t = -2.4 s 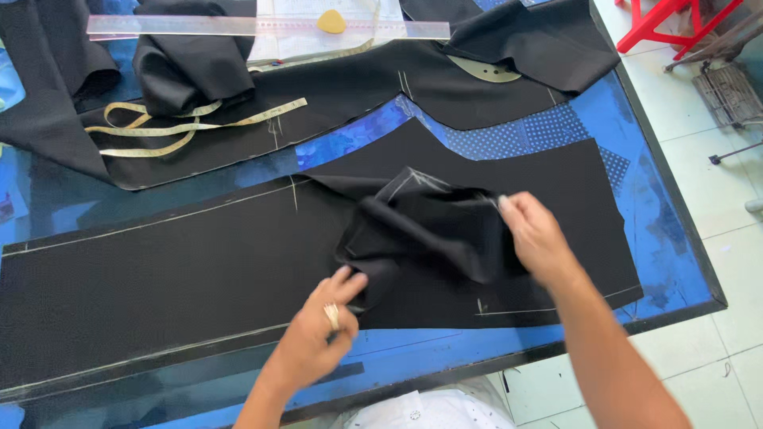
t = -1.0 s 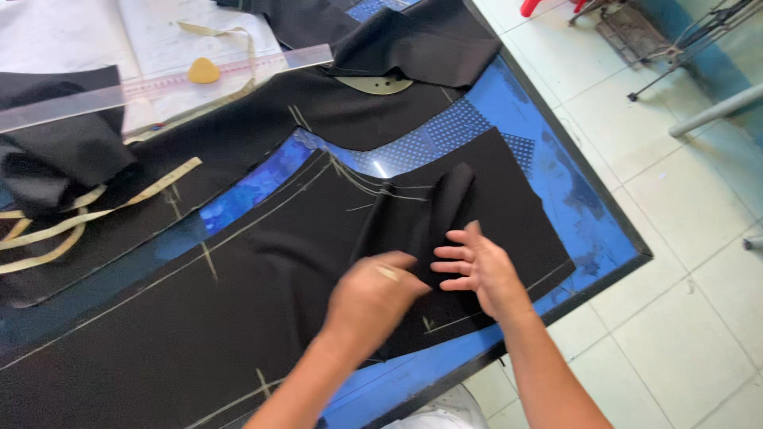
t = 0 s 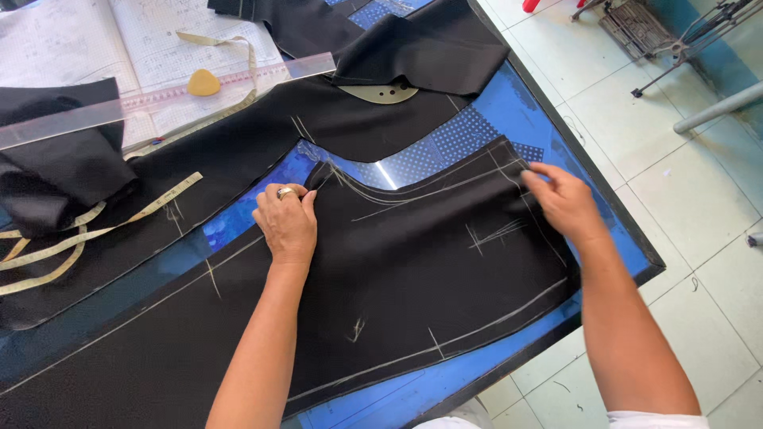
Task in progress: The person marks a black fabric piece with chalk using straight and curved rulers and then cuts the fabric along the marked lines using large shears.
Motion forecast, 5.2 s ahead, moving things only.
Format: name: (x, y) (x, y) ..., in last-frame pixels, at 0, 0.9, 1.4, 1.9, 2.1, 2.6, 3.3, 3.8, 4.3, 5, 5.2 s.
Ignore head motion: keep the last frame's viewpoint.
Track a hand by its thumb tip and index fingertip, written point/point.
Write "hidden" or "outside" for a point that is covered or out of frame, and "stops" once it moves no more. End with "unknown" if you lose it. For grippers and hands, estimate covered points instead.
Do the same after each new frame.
black chalk-marked trouser panel: (316, 292) (301, 290) (264, 309) (288, 308) (300, 291) (158, 397) (190, 367) (219, 341) (264, 318) (245, 336) (239, 337)
left hand: (313, 193)/(303, 200) (439, 266)/(434, 238) (413, 269)/(396, 226) (146, 381)/(93, 372) (154, 383)/(93, 375) (67, 406)/(164, 357) outside/(119, 428) outside (235, 395)/(197, 359) (167, 395)/(165, 387) (150, 410)/(157, 400)
right hand: (527, 176)/(530, 168) (515, 193)/(531, 194) (511, 178)/(522, 174) (519, 200)/(540, 193) (531, 212)/(543, 209) (218, 374)/(210, 326) (235, 345)/(249, 283) (235, 377)/(230, 334) (275, 328)/(291, 299) (197, 389)/(209, 340) (224, 353)/(257, 343)

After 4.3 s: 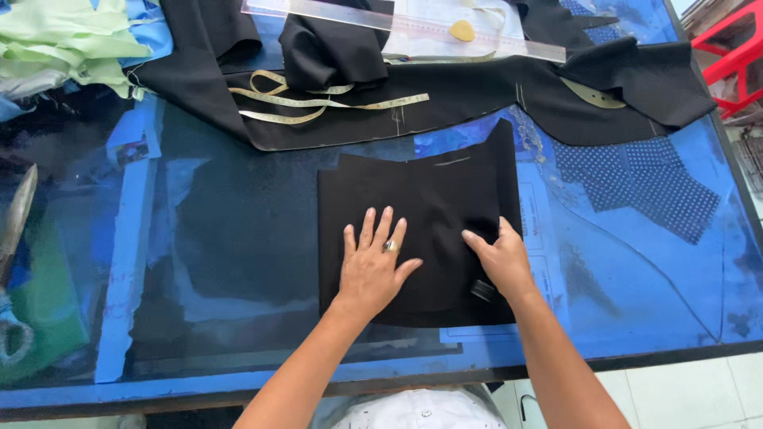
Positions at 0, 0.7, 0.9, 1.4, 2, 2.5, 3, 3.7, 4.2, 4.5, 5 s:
black chalk-marked trouser panel: (417, 232) (398, 239) (398, 235) (363, 232) outside (210, 20) stops
long black fabric remnant: (447, 98) (447, 98) (447, 98) (447, 98) (447, 98) (447, 98) (447, 98) (447, 98) (447, 98) (447, 98) (391, 109)
pale measuring tape: (296, 100) (296, 100) (296, 100) (296, 100) (296, 100) (297, 109) (371, 259) (312, 219) (287, 201) outside (46, 90)
left hand: (421, 262)/(403, 222) (341, 248)/(328, 246) (338, 249)/(328, 250) (348, 255)/(317, 246) outside (302, 140)/(306, 127) (315, 270)/(321, 275) (350, 249)/(387, 171) (189, 227)/(185, 219) outside (312, 164)/(323, 142)
right hand: (459, 231)/(474, 217) (403, 241)/(412, 214) (432, 224)/(442, 235) (381, 243)/(378, 247) (435, 253)/(432, 252) (432, 254)/(430, 252) (358, 289)/(335, 302) (372, 249)/(367, 261) unknown

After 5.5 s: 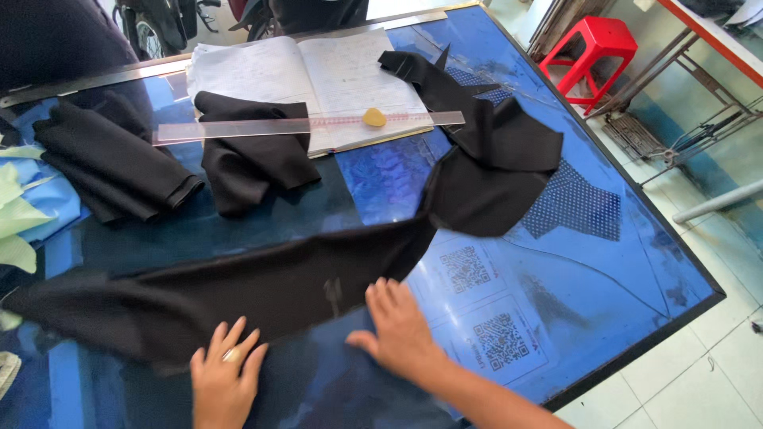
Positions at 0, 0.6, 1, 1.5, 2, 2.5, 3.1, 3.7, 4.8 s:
long black fabric remnant: (316, 280) (370, 346) (365, 336) (334, 372) (315, 350) (336, 330) (347, 336) (298, 357) (265, 372)
yellowish French curve ruler: (462, 182) (462, 182) (462, 182) (460, 206) (330, 82) (333, 136) stops
left hand: (261, 350)/(257, 333) (325, 333)/(324, 325) (442, 302)/(430, 262) (414, 361)/(402, 314) (411, 329)/(390, 288) (404, 330)/(380, 289) (371, 328)/(352, 326) (366, 296)/(342, 262) outside
right hand: (347, 338)/(370, 287) (437, 246)/(440, 233) (481, 247)/(515, 237) (445, 251)/(448, 244) (369, 110)/(366, 104) (389, 152)/(388, 146) (536, 230)/(563, 215) (475, 261)/(479, 233) outside

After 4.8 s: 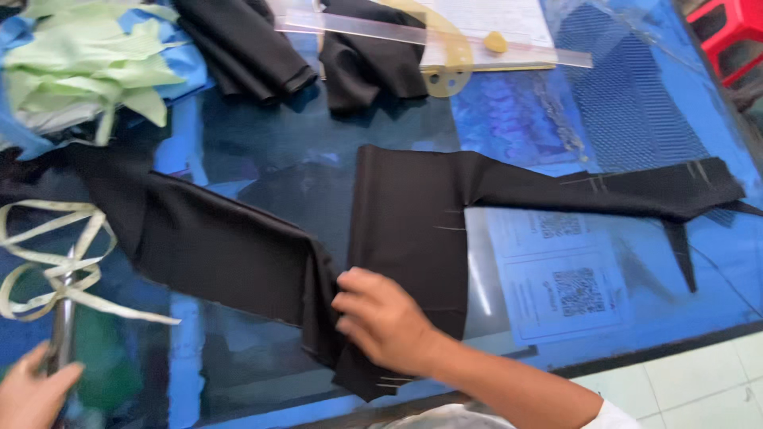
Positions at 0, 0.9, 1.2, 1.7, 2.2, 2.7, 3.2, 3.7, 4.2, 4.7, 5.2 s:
long black fabric remnant: (370, 244) (373, 238) (382, 242) (406, 235) (391, 260) (383, 257) (377, 256) (318, 243) (301, 225) stops
large blue-handled shears: (63, 324) (427, 246) (442, 259) (528, 248) (506, 270) (491, 313) (477, 271) (484, 250) (521, 263) stops
narrow black fabric offcut: hidden hidden hidden hidden hidden hidden (584, 172) (584, 172) (597, 177) (565, 181) (334, 242)
left hand: (83, 366)/(57, 346) (433, 226)/(411, 223) (446, 236)/(436, 245) (514, 226)/(502, 219) (422, 234)/(406, 193) (451, 241)/(451, 235) (453, 238)/(453, 233) (439, 245)/(422, 198) (493, 195)/(477, 171) (496, 181)/(484, 178) (323, 262)/(301, 241)
right hand: (350, 315)/(343, 297) (717, 152)/(701, 133) (673, 215)/(679, 181) (505, 308)/(501, 285) (504, 300)/(498, 334) (503, 354)/(482, 355) (473, 303)/(471, 316) (474, 290)/(493, 283) (584, 309)/(577, 274) (617, 159)/(612, 141) (491, 252)/(482, 253)

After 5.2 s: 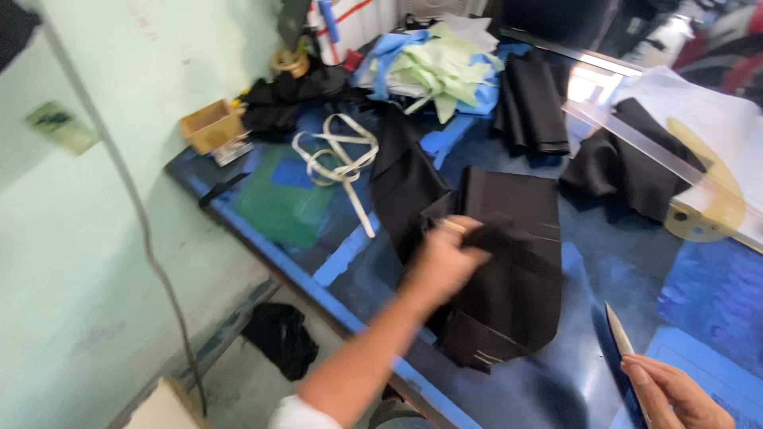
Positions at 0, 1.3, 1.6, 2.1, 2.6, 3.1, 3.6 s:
long black fabric remnant: (483, 280) (477, 257) (483, 342) (481, 322) (483, 290) (484, 292) (499, 295)
large blue-handled shears: (624, 348) outside outside stops
narrow black fabric offcut: (501, 250) (329, 161) stops
left hand: (485, 253)/(483, 230) (579, 334)/(564, 287) (569, 366)/(559, 367) (401, 248)/(398, 239) (450, 332)/(457, 322) (460, 331)/(446, 327) (524, 266)/(518, 271)
right hand: (629, 365)/(619, 359) outside (608, 333)/(639, 310) (551, 389)/(575, 358) (596, 417)/(601, 408) outside (622, 414)/(630, 409)

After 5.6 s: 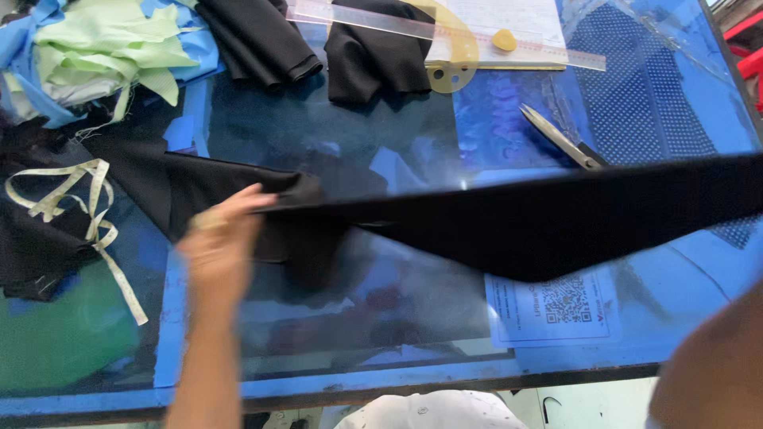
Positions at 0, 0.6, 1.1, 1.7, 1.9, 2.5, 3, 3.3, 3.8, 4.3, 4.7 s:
long black fabric remnant: (381, 220) (346, 244) (340, 245) (340, 245) (340, 245) (350, 240) (352, 237) (352, 240) (354, 247) (352, 251) (343, 250)
left hand: (253, 214)/(267, 206) (290, 215)/(292, 203) (345, 371)/(342, 365) (337, 283)/(330, 293) (340, 320)/(343, 314) (360, 277)/(353, 278) (366, 282)/(357, 288) (367, 289)/(361, 291) (372, 285)/(355, 289) (332, 276)/(335, 265) (378, 284)/(373, 282)
right hand: (740, 186)/(734, 194) (491, 199)/(511, 174) (504, 260)/(520, 237) (523, 268)/(534, 256) (544, 287)/(541, 283) (526, 265)/(529, 264) (521, 277)/(523, 279) (521, 283)/(523, 285) (511, 277)/(514, 286) (481, 302)/(476, 305) (459, 282)/(453, 276)

